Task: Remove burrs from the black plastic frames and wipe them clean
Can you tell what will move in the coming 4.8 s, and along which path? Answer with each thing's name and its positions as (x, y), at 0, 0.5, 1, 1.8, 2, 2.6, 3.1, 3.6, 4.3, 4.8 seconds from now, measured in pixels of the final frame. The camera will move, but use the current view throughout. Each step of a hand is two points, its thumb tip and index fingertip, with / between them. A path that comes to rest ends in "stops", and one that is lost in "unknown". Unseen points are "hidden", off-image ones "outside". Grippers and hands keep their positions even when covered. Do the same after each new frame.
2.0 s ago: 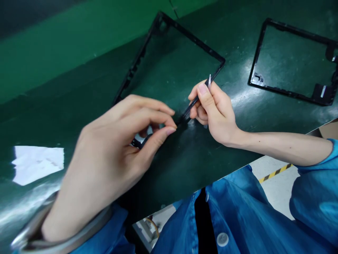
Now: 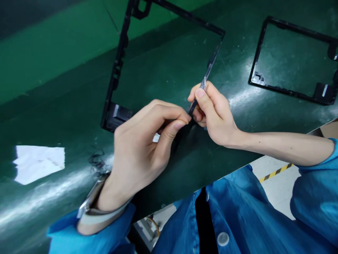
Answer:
black plastic rectangular frame: (163, 67) (158, 65) (160, 58) (173, 52) (169, 51) (170, 54) (167, 54) (169, 53) (169, 54) (166, 55)
small pink-handled deburring knife: (205, 90) (206, 89) (208, 91) (205, 102) (206, 98) (205, 100) (206, 98) (205, 98) (205, 98) (202, 102)
left hand: (184, 119)/(189, 126) (181, 117)/(181, 118) (182, 120)/(185, 122) (182, 120)/(181, 134) (181, 119)/(184, 133) stops
right hand: (193, 85)/(190, 101) (193, 84)/(190, 101) (195, 87)/(191, 101) (186, 98)/(188, 106) (188, 93)/(187, 104) (188, 95)/(188, 104) (190, 95)/(189, 104) (188, 93)/(188, 103) (188, 93)/(187, 104) (177, 102)/(184, 111)

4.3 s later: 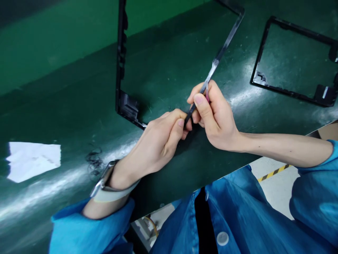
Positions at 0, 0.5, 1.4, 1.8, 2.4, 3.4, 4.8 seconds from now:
black plastic rectangular frame: (172, 51) (168, 52) (175, 39) (183, 43) (184, 45) (191, 46) (191, 46)
small pink-handled deburring knife: (208, 97) (204, 100) (208, 101) (210, 92) (209, 93) (212, 89) (214, 89)
left hand: (185, 119)/(186, 131) (188, 119)/(186, 134) (181, 117)/(180, 122) (171, 116)/(170, 119) (175, 113)/(174, 113) (180, 122)/(185, 119) (178, 116)/(176, 120)
right hand: (191, 92)/(188, 103) (179, 100)/(185, 109) (189, 97)/(185, 111) (193, 85)/(189, 104) (192, 87)/(187, 105) (195, 83)/(191, 103) (197, 81)/(193, 101)

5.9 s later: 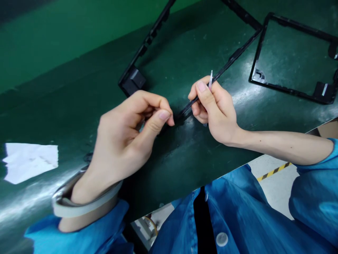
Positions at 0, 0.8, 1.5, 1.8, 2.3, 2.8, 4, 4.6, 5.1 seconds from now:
black plastic rectangular frame: (191, 48) (195, 33) (188, 26) (191, 26) (194, 27) (196, 30) (184, 36) (143, 35) (141, 35)
small pink-handled deburring knife: (210, 86) (205, 93) (204, 92) (205, 92) (206, 92) (206, 91) (205, 95) (197, 97) (197, 98)
left hand: (169, 112)/(169, 118) (172, 120)/(172, 121) (181, 118)/(182, 121) (174, 113)/(173, 117) (168, 123)/(170, 127) (171, 117)/(179, 120) (173, 120)/(175, 122) stops
right hand: (192, 71)/(192, 98) (179, 79)/(182, 96) (186, 86)/(184, 102) (185, 88)/(185, 101) (185, 88)/(185, 101) (188, 85)/(187, 101) (176, 87)/(178, 88) (176, 94)/(189, 109) (174, 96)/(191, 109)

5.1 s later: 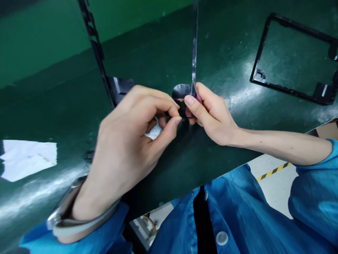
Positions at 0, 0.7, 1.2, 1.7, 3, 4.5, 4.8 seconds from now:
black plastic rectangular frame: (144, 32) (138, 33) (139, 32) (145, 34) (147, 35) (101, 48) (101, 49)
left hand: (174, 117)/(176, 119) (174, 118)/(175, 118) (168, 122)/(170, 121) (153, 117)/(153, 117) (176, 121)/(170, 118) (178, 110)/(179, 109) (179, 102)/(174, 107)
right hand: (176, 94)/(192, 108) (174, 95)/(192, 110) (176, 94)/(191, 109) (182, 94)/(191, 108) (176, 93)/(191, 109) (176, 101)/(183, 104) (171, 98)/(182, 103)

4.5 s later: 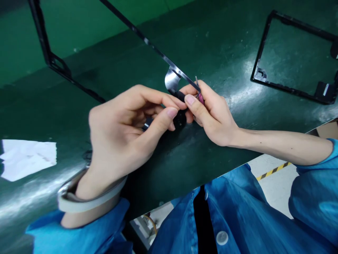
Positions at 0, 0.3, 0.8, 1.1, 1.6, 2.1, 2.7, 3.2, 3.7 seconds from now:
black plastic rectangular frame: (100, 46) (100, 47) (100, 49) (100, 49) (102, 48) (109, 57) (107, 61) stops
left hand: (178, 109)/(179, 109) (180, 101)/(174, 106) (178, 105)/(177, 108) (182, 117)/(180, 114) (175, 117)/(179, 119) (179, 113)/(180, 113) (180, 114)/(181, 114) (183, 120)/(182, 117) (175, 117)/(179, 122)
right hand: (176, 101)/(183, 103) (171, 98)/(183, 103) (176, 94)/(184, 103) (175, 97)/(184, 104) (175, 98)/(181, 102) (179, 94)/(184, 103) (179, 95)/(184, 103) (182, 95)/(184, 102) (183, 90)/(184, 103)

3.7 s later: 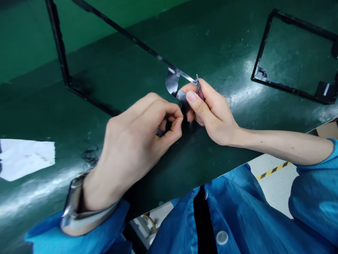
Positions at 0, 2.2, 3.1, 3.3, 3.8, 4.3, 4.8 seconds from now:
black plastic rectangular frame: (106, 60) (122, 31) outside outside (194, 79) (199, 102) (201, 117)
small pink-handled deburring knife: (201, 95) (218, 93) (232, 83) (227, 87) (229, 151) (213, 121) (174, 99)
right hand: (183, 90)/(184, 103) (206, 69)/(202, 74) (237, 40)/(223, 53) (224, 51)/(218, 62) (211, 141)/(208, 134) (203, 128)/(193, 131) (169, 105)/(167, 105)

